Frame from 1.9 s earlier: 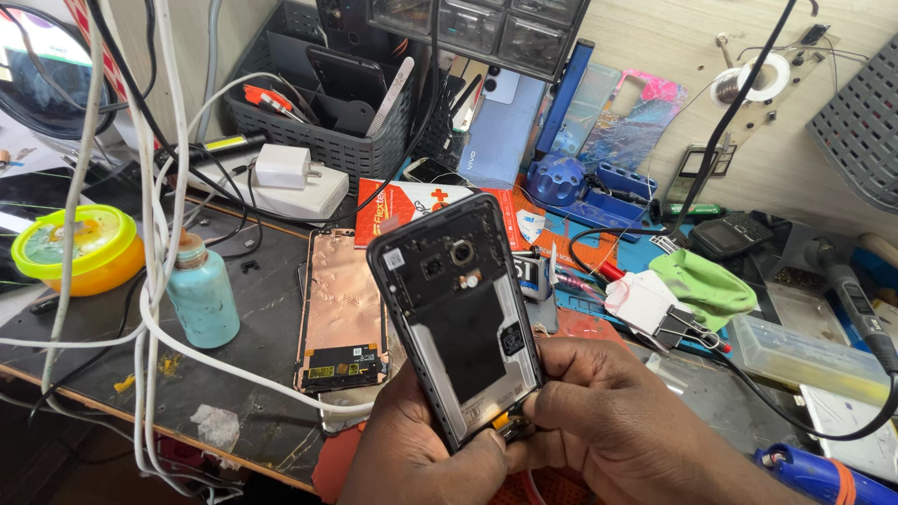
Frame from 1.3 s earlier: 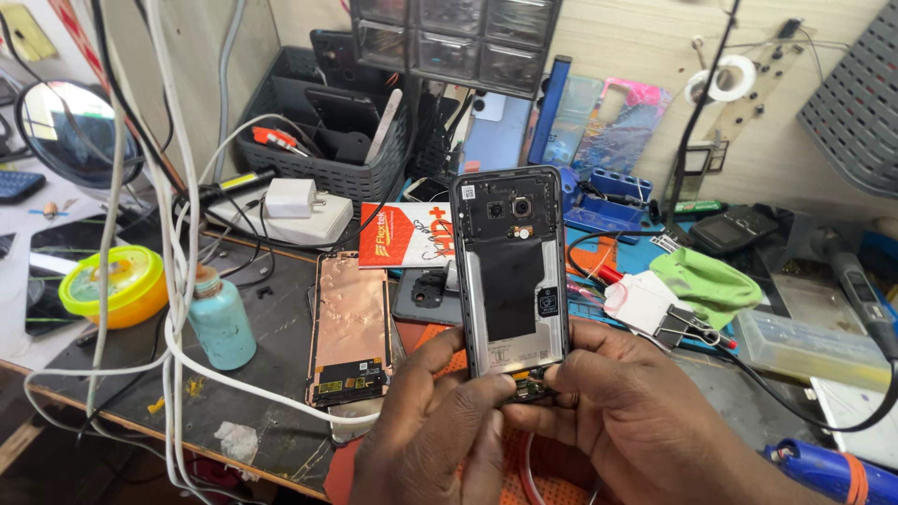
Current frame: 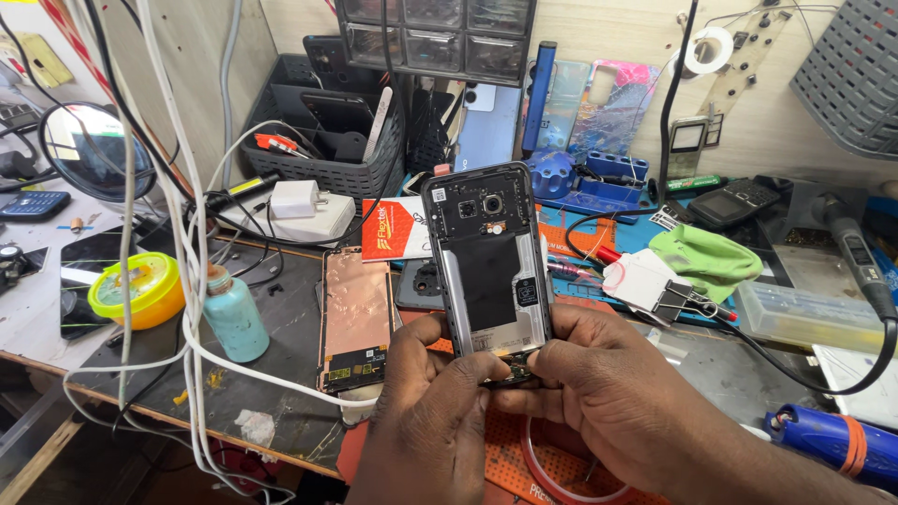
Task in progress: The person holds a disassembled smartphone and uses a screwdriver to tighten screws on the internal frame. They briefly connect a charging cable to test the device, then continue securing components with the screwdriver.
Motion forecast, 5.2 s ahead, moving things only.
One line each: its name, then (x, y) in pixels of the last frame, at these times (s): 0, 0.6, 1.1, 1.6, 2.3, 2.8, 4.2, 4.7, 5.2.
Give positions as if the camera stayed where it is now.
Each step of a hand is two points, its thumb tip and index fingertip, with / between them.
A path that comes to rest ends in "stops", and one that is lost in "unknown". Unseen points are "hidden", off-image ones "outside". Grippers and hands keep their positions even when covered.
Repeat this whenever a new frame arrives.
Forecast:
disassembled black smartphone: (488, 274) (478, 270) (468, 272) (454, 274) (458, 270) (451, 271) (450, 283) (448, 282) (419, 276)
left hand: (477, 397)/(495, 356) (474, 393)/(489, 363) (470, 394)/(478, 364) (457, 390)/(465, 355) (459, 393)/(477, 363) (463, 398)/(477, 374) (438, 385)/(442, 307) (447, 392)/(450, 297) (443, 379)/(433, 295)
right hand: (524, 356)/(484, 321) (504, 389)/(476, 337) (525, 350)/(502, 297) (533, 363)/(530, 347) (534, 374)/(532, 348) (522, 385)/(530, 344) (510, 396)/(530, 370) (508, 404)/(510, 373) (511, 387)/(525, 303)

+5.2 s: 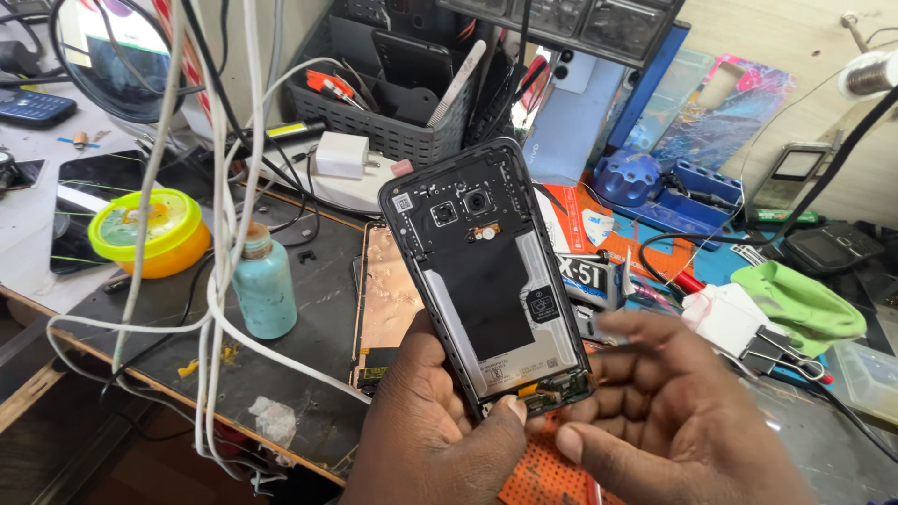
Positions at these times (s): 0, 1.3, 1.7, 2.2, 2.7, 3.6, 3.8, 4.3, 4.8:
disassembled black smartphone: (485, 281) (497, 293) (534, 290) (540, 285) (570, 298) (569, 296) (549, 287) (503, 281) (502, 285)
left hand: (505, 412)/(496, 304) (527, 412)/(516, 312) (526, 423)/(524, 319) (531, 416)/(525, 318) (541, 420)/(544, 333) (535, 416)/(541, 334) (537, 408)/(536, 318) (527, 394)/(504, 290) (516, 406)/(492, 304)
right hand: (573, 427)/(596, 329) (560, 406)/(548, 362) (559, 413)/(540, 364) (560, 412)/(533, 363) (567, 408)/(537, 352) (556, 398)/(535, 350) (555, 402)/(537, 359) stops

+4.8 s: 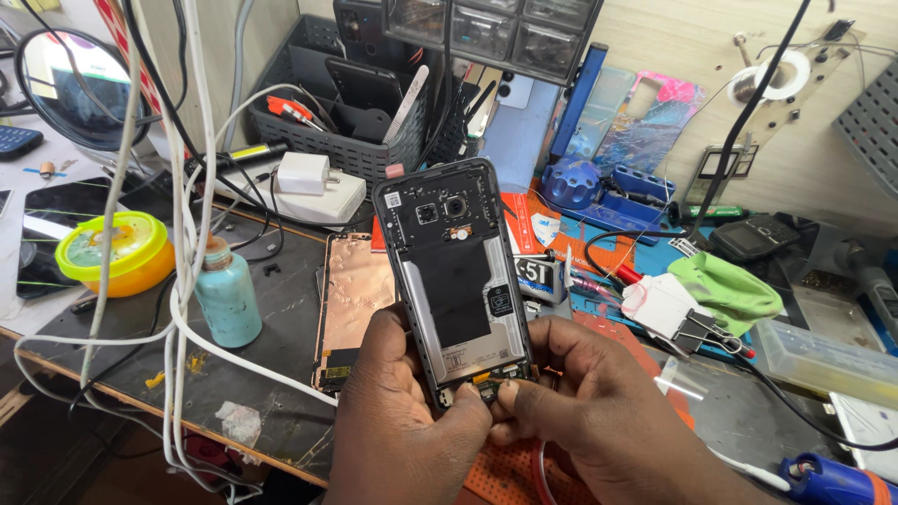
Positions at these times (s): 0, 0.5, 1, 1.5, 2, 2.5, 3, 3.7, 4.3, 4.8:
disassembled black smartphone: (455, 285) (456, 285) (462, 289) (461, 288) (462, 288) (452, 292) (450, 291) (444, 294) (455, 296) (470, 300)
left hand: (467, 395)/(445, 302) (475, 398)/(447, 296) (477, 395)/(449, 299) (478, 404)/(448, 306) (471, 399)/(451, 315) (474, 398)/(438, 306) (477, 398)/(416, 273) (465, 407)/(397, 275) (469, 404)/(402, 287) (471, 409)/(407, 285)
right hand: (502, 393)/(493, 354) (515, 385)/(493, 369) (518, 400)/(495, 377) (508, 394)/(489, 374) (508, 399)/(497, 382) (515, 403)/(490, 375) (505, 410)/(491, 367) (523, 406)/(489, 369) (520, 398)/(495, 374) (524, 402)/(508, 377)

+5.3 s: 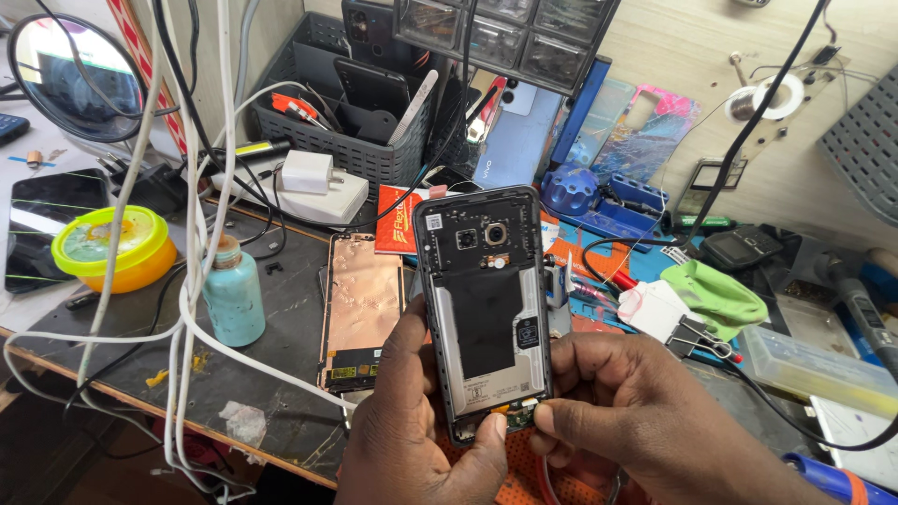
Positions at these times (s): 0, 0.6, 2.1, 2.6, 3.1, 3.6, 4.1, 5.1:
disassembled black smartphone: (485, 311) (498, 314) (469, 307) (478, 304) (456, 304) (449, 306) (453, 309) (445, 308)
left hand: (488, 419)/(422, 296) (496, 423)/(436, 287) (484, 404)/(424, 281) (495, 407)/(430, 284) (469, 383)/(423, 272) (451, 377)/(426, 284) (460, 385)/(419, 281) (458, 388)/(422, 281)
right hand: (541, 417)/(525, 406) (546, 420)/(523, 392) (569, 387)/(560, 375) (565, 399)/(558, 376) (537, 414)/(533, 378) (523, 387)/(549, 361) (512, 423)/(515, 370) (510, 409)/(510, 374)

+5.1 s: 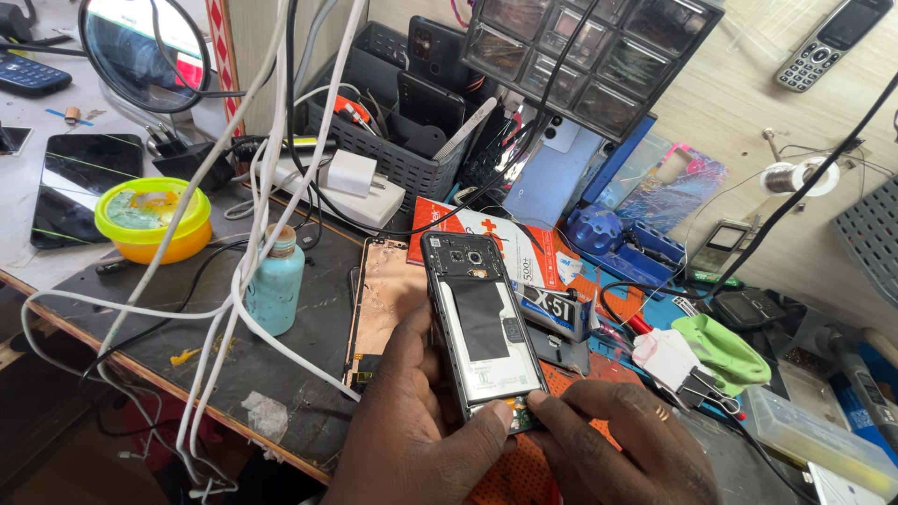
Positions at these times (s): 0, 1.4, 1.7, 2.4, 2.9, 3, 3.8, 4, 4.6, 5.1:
disassembled black smartphone: (483, 327) (498, 339) (500, 339) (463, 320) (442, 320) (437, 316) (460, 328) (461, 329) (465, 337) (485, 336)
small phone bottom cover plate: hidden hidden hidden hidden hidden hidden hidden hidden (565, 352) (582, 384)
left hand: (494, 409)/(460, 296) (496, 446)/(462, 295) (499, 452)/(461, 297) (481, 423)/(433, 288) (446, 417)/(423, 294) (440, 415)/(412, 294) (453, 440)/(421, 289) (456, 440)/(425, 281) (462, 446)/(431, 285) (469, 436)/(451, 295)
right hand: (533, 435)/(542, 401) (542, 453)/(510, 401) (538, 449)/(513, 411) (644, 355)/(616, 320) (720, 340)/(722, 331) (691, 349)/(690, 340) (544, 343)/(572, 331) (550, 347)/(577, 349) (579, 371)/(587, 375) (611, 372)/(592, 362)

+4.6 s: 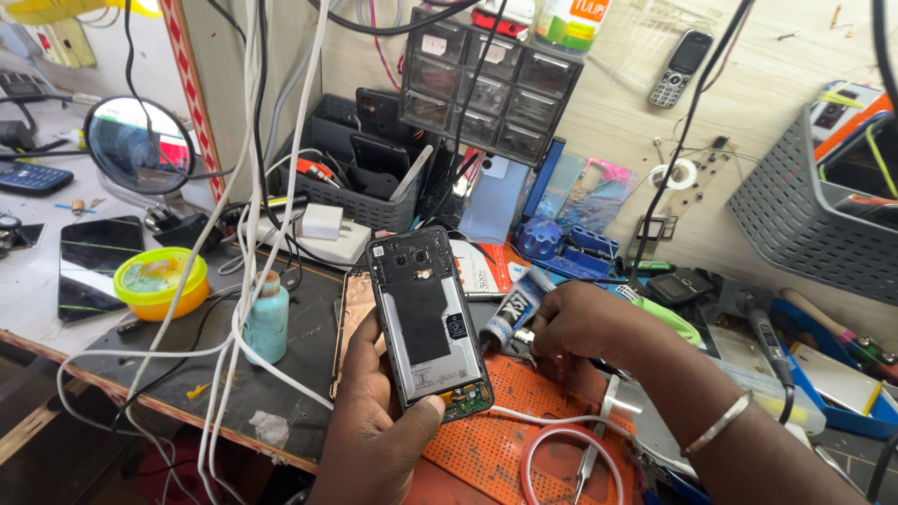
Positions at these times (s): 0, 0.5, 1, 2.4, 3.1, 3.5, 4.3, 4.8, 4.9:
disassembled black smartphone: (428, 325) (443, 323) (457, 315) stops
small phone bottom cover plate: (525, 337) (530, 353) (481, 396) stops
left hand: (433, 406)/(398, 290) (438, 399)/(416, 296) (453, 407)/(433, 294) (463, 404)/(423, 295) (462, 410)/(419, 291) (464, 407)/(418, 291) (470, 412)/(432, 294) (465, 413)/(418, 297) (464, 415)/(417, 295)
right hand: (538, 350)/(545, 353) (548, 339)/(536, 335) (496, 388)/(497, 381) (504, 396)/(501, 388) (502, 407)/(503, 393) (501, 407)/(502, 394) (513, 406)/(513, 396) (501, 396)/(498, 389) (504, 398)/(501, 393)

